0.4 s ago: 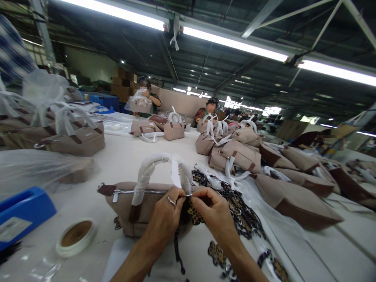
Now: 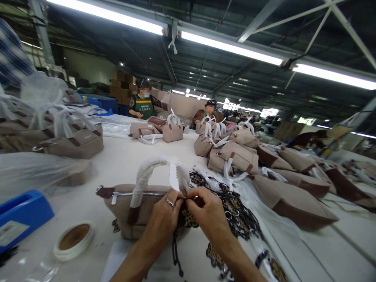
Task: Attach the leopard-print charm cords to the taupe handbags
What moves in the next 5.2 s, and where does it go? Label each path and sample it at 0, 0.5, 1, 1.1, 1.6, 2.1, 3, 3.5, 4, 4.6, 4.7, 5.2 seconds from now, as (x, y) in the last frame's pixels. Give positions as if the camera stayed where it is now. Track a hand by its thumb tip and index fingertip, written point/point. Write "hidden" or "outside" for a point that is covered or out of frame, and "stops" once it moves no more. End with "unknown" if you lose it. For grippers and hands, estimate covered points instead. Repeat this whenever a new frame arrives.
taupe handbag with wrapped handles: (144, 211) (145, 211) (152, 211) (154, 211) (151, 212) (153, 210) (151, 211) (152, 211) (150, 211) (149, 209) (149, 210) (154, 213)
black braided cords with metal ring: (175, 237) (167, 241) (174, 236) (175, 237) (175, 235) (174, 234) (176, 233) (177, 233) (177, 232) (182, 228) (182, 228) (176, 220)
leopard-print flower charm: (190, 219) (186, 219) (196, 237) (201, 230) stops
left hand: (181, 198)/(185, 202) (183, 195)/(183, 204) (181, 202)/(181, 209) (182, 203)/(183, 210) (182, 204)/(182, 214) (181, 202)/(181, 200) (185, 193)/(180, 197) (185, 194)/(180, 200) (184, 193)/(178, 196) (186, 193)/(179, 195) (188, 195)/(181, 196) (181, 182)/(179, 189)
right hand: (191, 200)/(186, 200) (190, 200)/(186, 200) (201, 229)/(198, 236) (203, 219)/(201, 222) (191, 211)/(182, 199) (188, 210)/(188, 201) (187, 207)/(188, 203) (188, 208)/(188, 208) (190, 202)/(187, 202) (186, 210)/(185, 209) (187, 208)/(186, 208) (188, 193)/(186, 184)

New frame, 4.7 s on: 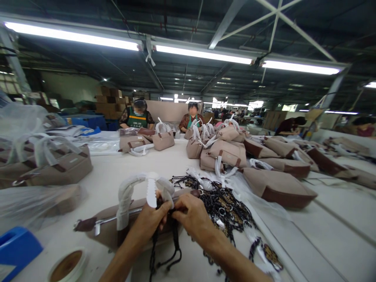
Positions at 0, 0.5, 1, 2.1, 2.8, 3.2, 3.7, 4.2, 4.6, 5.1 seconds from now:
black braided cords with metal ring: (170, 233) (162, 227) (162, 229) (164, 232) (163, 234) (162, 231) (159, 234) (161, 231) (161, 229) (157, 228)
left hand: (173, 201)/(169, 203) (164, 189)/(165, 197) (170, 194)/(170, 192) (169, 195)/(168, 199) (168, 195)/(168, 201) (167, 196)/(168, 201) (166, 198)/(167, 203) (168, 197)/(166, 208) (165, 193)/(162, 206) (162, 190)/(162, 203)
right hand: (175, 213)/(173, 213) (171, 199)/(169, 190) (168, 201)/(170, 194) (172, 211)/(169, 209) (171, 214)/(166, 210) (169, 212)/(167, 208) (167, 214)/(169, 209) (170, 213)/(171, 207) (171, 205)/(164, 205) (168, 204)/(164, 204)

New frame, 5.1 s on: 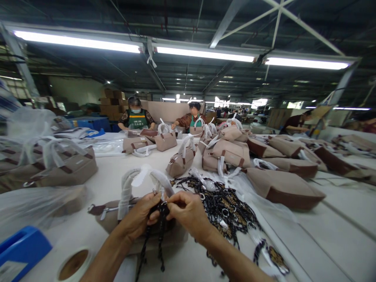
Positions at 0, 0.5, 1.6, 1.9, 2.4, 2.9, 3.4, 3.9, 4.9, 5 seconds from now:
taupe handbag with wrapped handles: (143, 222) (145, 219) (135, 230) (137, 225) (137, 222) (137, 223) (137, 221) (131, 224) (118, 228) (117, 229)
black braided cords with metal ring: (160, 229) (158, 227) (151, 235) (149, 232) (153, 230) (156, 230) (149, 233) (148, 240) (148, 233) (148, 233)
left hand: (165, 191)/(165, 204) (161, 193)/(163, 202) (161, 196)/(161, 205) (165, 199)/(159, 213) (162, 196)/(157, 213) (161, 199)/(159, 204) (164, 198)/(159, 201) (160, 198)/(154, 206) (153, 209)/(151, 213) (153, 211)/(149, 213)
right hand: (171, 205)/(166, 205) (168, 204)/(165, 205) (166, 213)/(169, 211) (166, 214)/(169, 209) (161, 204)/(167, 204) (162, 210)/(166, 207) (164, 213)/(160, 213) (157, 212)/(155, 213) (159, 206)/(160, 206) (158, 207)/(156, 206)

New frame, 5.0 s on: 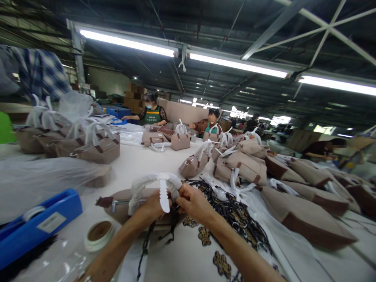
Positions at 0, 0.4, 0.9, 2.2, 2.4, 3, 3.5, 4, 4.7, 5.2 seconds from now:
taupe handbag with wrapped handles: (144, 209) (144, 207) (145, 206) (153, 211) (152, 209) (151, 208) (153, 209) (156, 209) (163, 203) (154, 206)
black braided cords with metal ring: (169, 221) (168, 221) (167, 221) (169, 221) (167, 218) (163, 216) (164, 215) (166, 217) (159, 220) (170, 257)
left hand: (174, 202)/(171, 203) (173, 203)/(171, 204) (174, 202)/(172, 203) (179, 196)/(179, 196) (177, 191)/(175, 193) (168, 195)/(171, 197) (165, 197)/(171, 198) (169, 196)/(171, 198) (158, 199)/(155, 200) (173, 223)/(170, 223)
right hand: (178, 200)/(176, 198) (177, 199)/(179, 201) (174, 196)/(177, 199) (180, 194)/(181, 194) (179, 196)/(177, 191) (170, 195)/(175, 192) (171, 196)/(177, 192) (177, 196)/(175, 195) (187, 188)/(184, 186) (212, 215)/(205, 207)

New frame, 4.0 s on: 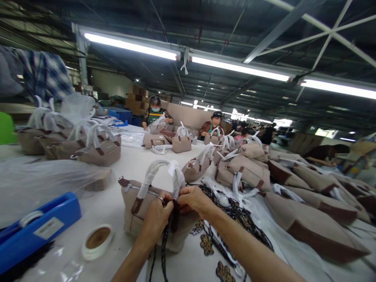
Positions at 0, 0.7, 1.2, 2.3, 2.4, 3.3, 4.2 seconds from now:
taupe handbag with wrapped handles: (157, 215) (164, 210) (156, 212) (156, 212) (156, 212) hidden (159, 246)
black braided cords with metal ring: (168, 225) (161, 229) (171, 269) outside outside hidden outside
leopard-print flower charm: (224, 273) (224, 273) (224, 273) (228, 270) (226, 277) (210, 269) outside
left hand: (171, 202)/(173, 204) (160, 206)/(156, 207) (175, 232)/(172, 232) (201, 260)/(192, 263) (203, 270)/(193, 277) unknown
right hand: (179, 202)/(177, 201) (190, 194)/(187, 191) (215, 224)/(209, 214) (227, 267)/(232, 269) outside/(227, 274) (197, 281)/(200, 268) outside

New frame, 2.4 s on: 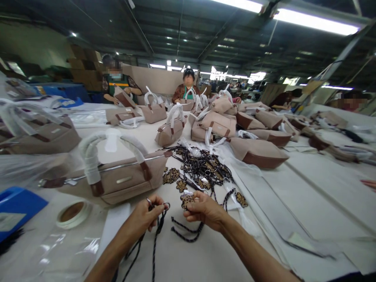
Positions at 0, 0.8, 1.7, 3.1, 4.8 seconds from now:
taupe handbag with wrapped handles: (116, 179) hidden (129, 201) (131, 204) hidden
black braided cords with metal ring: (159, 227) hidden (181, 260) (181, 269) (181, 268)
leopard-print flower charm: (188, 201) (168, 201) (194, 260) hidden (200, 271)
right hand: (186, 207)/(190, 200) (155, 213)/(160, 204) (183, 253)/(186, 246) (188, 278)/outside (190, 269)/(185, 273)

